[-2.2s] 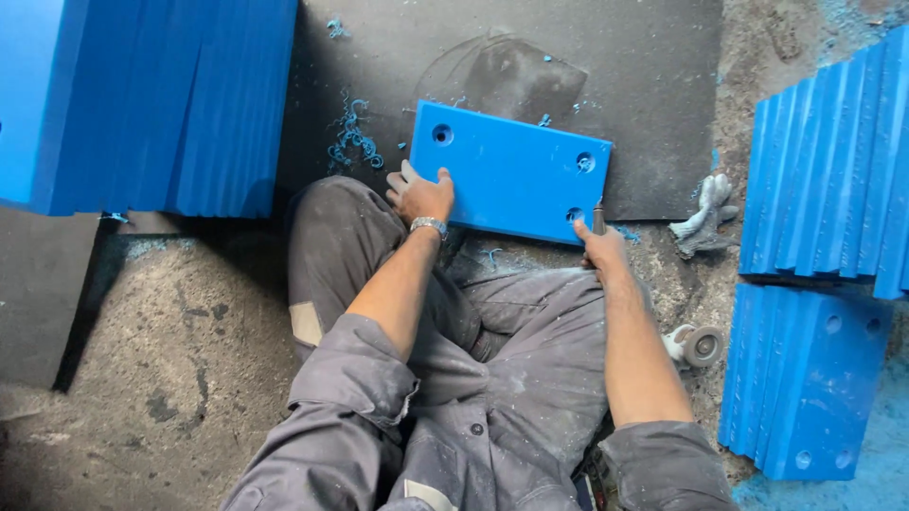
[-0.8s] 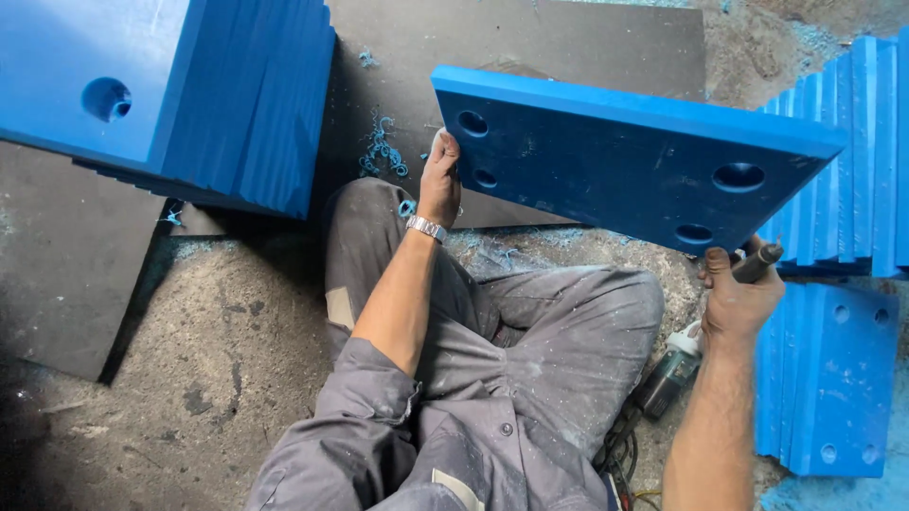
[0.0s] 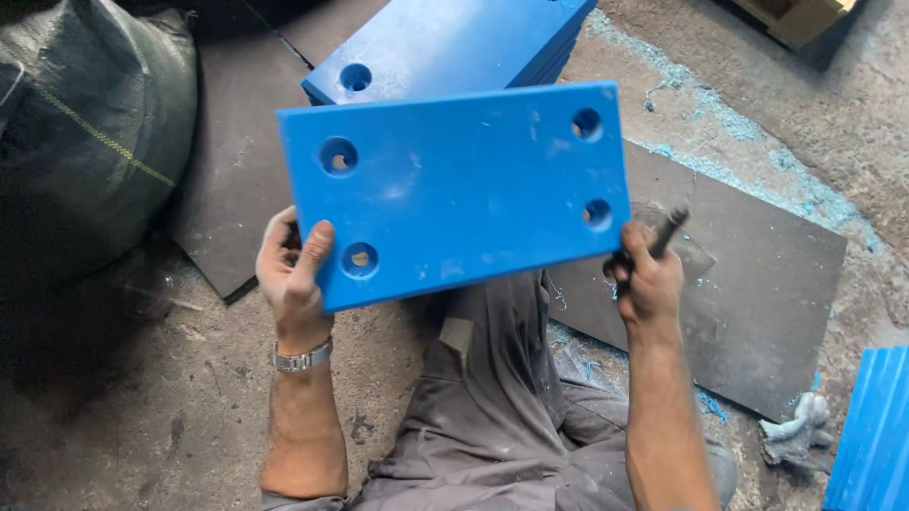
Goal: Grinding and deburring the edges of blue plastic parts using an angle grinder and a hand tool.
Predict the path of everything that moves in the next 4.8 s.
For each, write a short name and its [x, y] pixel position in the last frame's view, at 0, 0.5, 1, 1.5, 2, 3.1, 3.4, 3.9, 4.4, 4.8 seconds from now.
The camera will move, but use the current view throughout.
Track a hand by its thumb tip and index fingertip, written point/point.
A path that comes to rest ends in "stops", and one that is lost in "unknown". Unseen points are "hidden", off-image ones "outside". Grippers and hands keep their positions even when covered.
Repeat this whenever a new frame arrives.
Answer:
blue plastic plate with four holes: [462, 192] [387, 86] [431, 16] [416, 11] [527, 34] hidden hidden hidden hidden hidden
dark-handled deburring hand tool: [665, 234] [579, 101] [557, 215] [578, 261] [684, 477] [728, 435] [638, 352] hidden hidden hidden
left hand: [331, 231]/[329, 216] [315, 159]/[279, 144] [395, 91]/[301, 79] [419, 100]/[326, 75] [657, 393]/[691, 367] [690, 427]/[703, 409] [617, 343]/[630, 337] [702, 480]/[705, 459] [697, 475]/[702, 458] [673, 465]/[680, 452]
right hand: [627, 229]/[620, 236] [553, 105]/[557, 88] [532, 220]/[526, 211] [551, 260]/[543, 253] [662, 462]/[650, 450] [712, 444]/[712, 433] [695, 495]/[700, 487] outside outside outside

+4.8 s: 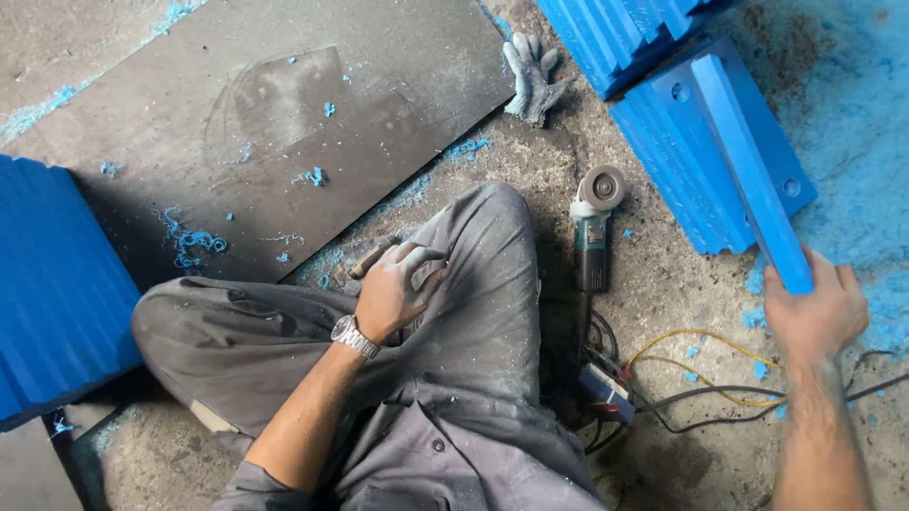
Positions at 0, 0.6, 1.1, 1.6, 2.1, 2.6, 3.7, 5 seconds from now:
blue plastic plate with four holes: [750, 170] [390, 214] [351, 178] [351, 181] [346, 180] [353, 178] [355, 173] [368, 166]
angle grinder: [594, 233] [594, 233] [607, 237] [612, 235] [588, 195] [522, 173] [395, 210] [341, 249]
left hand: [445, 273]/[440, 256] [374, 229]/[369, 204] [342, 206]/[320, 183] [340, 205]/[320, 181] [331, 211]/[303, 188] [300, 227]/[262, 217] [302, 224]/[275, 211] [315, 225]/[294, 201]
right hand: [778, 278]/[805, 261] [520, 227]/[508, 189] [601, 272]/[641, 263] [592, 255]/[631, 252] [594, 247]/[570, 208] [515, 200]/[520, 174] [399, 244]/[414, 197] [349, 278]/[364, 233]

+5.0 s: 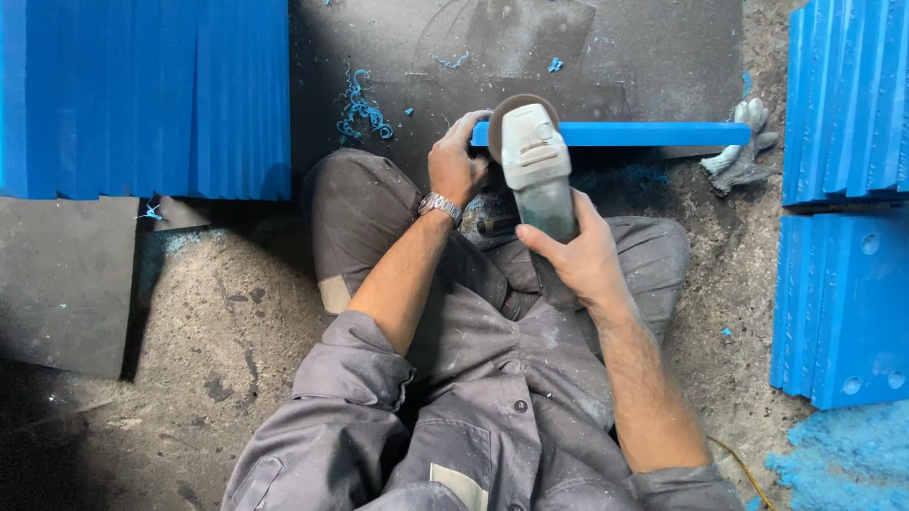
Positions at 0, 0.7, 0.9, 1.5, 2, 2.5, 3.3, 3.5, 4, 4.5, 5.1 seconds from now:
blue plastic plate with four holes: [611, 135] [613, 136] [610, 135] [618, 141] [599, 147] [668, 115] [638, 102] [629, 140] [621, 144] stops
angle grinder: [541, 199] [554, 209] [644, 215] [537, 228] [721, 233] [777, 310] [772, 290] [769, 280] [760, 278] [756, 280] [753, 283]
left hand: [483, 148]/[486, 113] [483, 150]/[489, 113] [489, 149]/[491, 115] [496, 153]/[497, 122] [479, 159]/[495, 123] [584, 114]/[585, 72] [583, 120]/[565, 58] [577, 165]/[592, 96] [552, 177]/[583, 125] [557, 183]/[585, 131] [554, 183]/[584, 133]
right hand: [525, 229]/[552, 192] [533, 239]/[559, 202] [609, 236]/[626, 214] [526, 259]/[535, 221] [708, 242]/[705, 226] [766, 315]/[763, 280] [743, 306]/[751, 264] [739, 298]/[751, 253] [726, 293]/[742, 251] [717, 297]/[739, 253] [706, 299]/[725, 258]

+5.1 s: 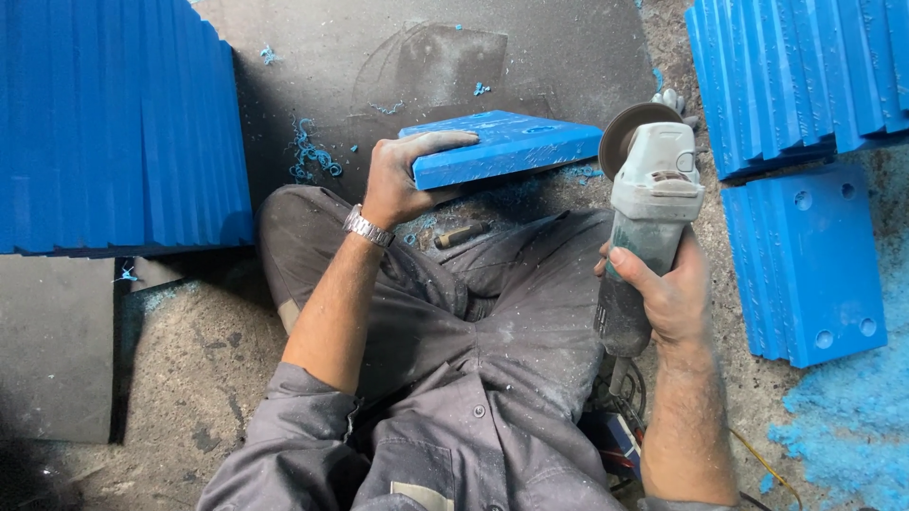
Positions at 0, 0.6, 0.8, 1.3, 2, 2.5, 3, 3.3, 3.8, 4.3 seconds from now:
blue plastic plate with four holes: [503, 145] [495, 146] [492, 146] [485, 144] [489, 146] [484, 160] [489, 161] [493, 160] [441, 114] [467, 149]
angle grinder: [648, 234] [619, 237] [552, 244] [541, 253] [496, 268] [536, 298] [573, 291] [705, 269] [708, 301] [660, 262]
left hand: [463, 187]/[469, 138] [463, 181]/[470, 140] [460, 179]/[471, 140] [465, 190]/[468, 143] [466, 191]/[459, 145] [461, 212]/[474, 166] [466, 217]/[476, 168] [470, 219]/[476, 167] [520, 94]/[523, 78] [505, 151]/[511, 129]
right hand: [608, 255]/[625, 221] [576, 260]/[598, 226] [530, 277]/[560, 228] [514, 284]/[539, 238] [475, 302]/[500, 247] [521, 331]/[528, 287] [559, 315]/[557, 284] [698, 272]/[690, 253] [699, 307]/[696, 285] [635, 271]/[640, 257]

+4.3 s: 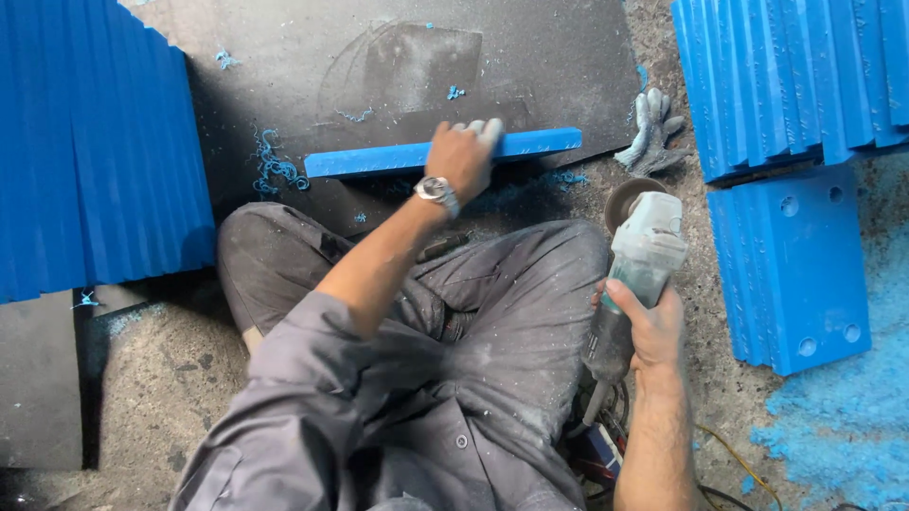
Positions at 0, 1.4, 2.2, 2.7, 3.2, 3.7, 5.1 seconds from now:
blue plastic plate with four holes: [443, 153] [474, 152] [476, 153] [477, 152] [475, 152] [474, 148] [486, 149]
angle grinder: [638, 277] [619, 201] [554, 211] [518, 210] [528, 208] [497, 200] [413, 229]
left hand: [483, 155]/[489, 132] [418, 168]/[414, 150] [421, 170]/[414, 150] [419, 163]/[418, 150] [385, 177]/[376, 156] [377, 179]/[372, 150] [384, 183]/[384, 151]
right hand: [612, 287]/[618, 270] [593, 212]/[611, 196] [535, 226]/[556, 198] [502, 227]/[526, 198] [501, 221]/[519, 195] [467, 216]/[486, 190] [398, 246]/[410, 223]

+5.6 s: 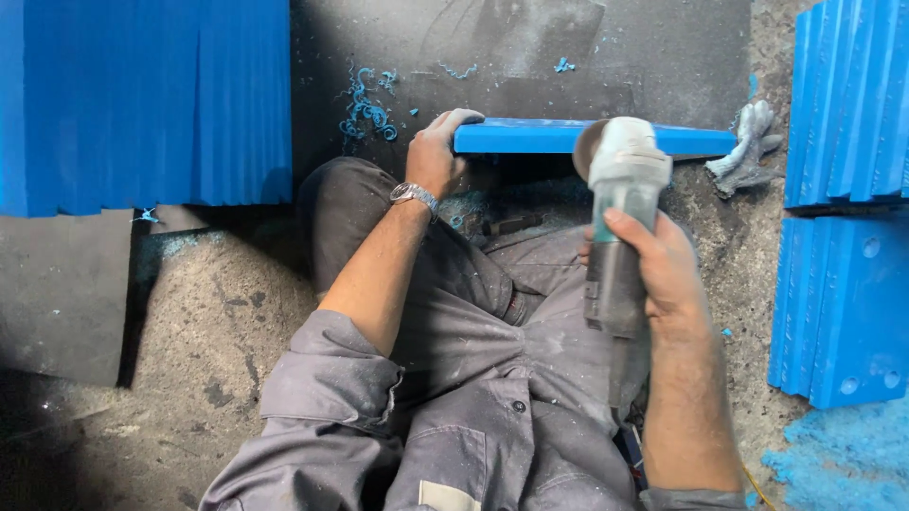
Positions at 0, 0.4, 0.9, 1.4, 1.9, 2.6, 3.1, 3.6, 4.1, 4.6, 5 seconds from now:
blue plastic plate with four holes: [589, 138] [593, 137] [608, 123] [625, 173] [592, 176] [609, 178] [616, 173] [607, 176] [602, 172] [603, 176] [611, 175]
angle grinder: [622, 216] [787, 249] [752, 348] [730, 367] [698, 370] [737, 321] [601, 307] [639, 317] [624, 316] [652, 348] [581, 344]
left hand: [457, 148]/[479, 116] [458, 138]/[478, 108] [638, 136]/[684, 88] [613, 185]/[660, 136] [543, 198]/[540, 160] [551, 193]/[560, 169] [556, 192]/[561, 165] [557, 197]/[562, 171] [557, 196]/[559, 167] [559, 201]/[563, 177] [576, 209]/[561, 178]
right hand: [610, 215]/[607, 207] [794, 233]/[775, 228] [742, 355]/[741, 321] [720, 380]/[715, 338] [685, 391]/[685, 334] [705, 338]/[720, 298] [568, 342]/[610, 287] [598, 342]/[630, 294] [581, 342]/[610, 293] [625, 377]/[627, 326] [565, 379]/[565, 327]

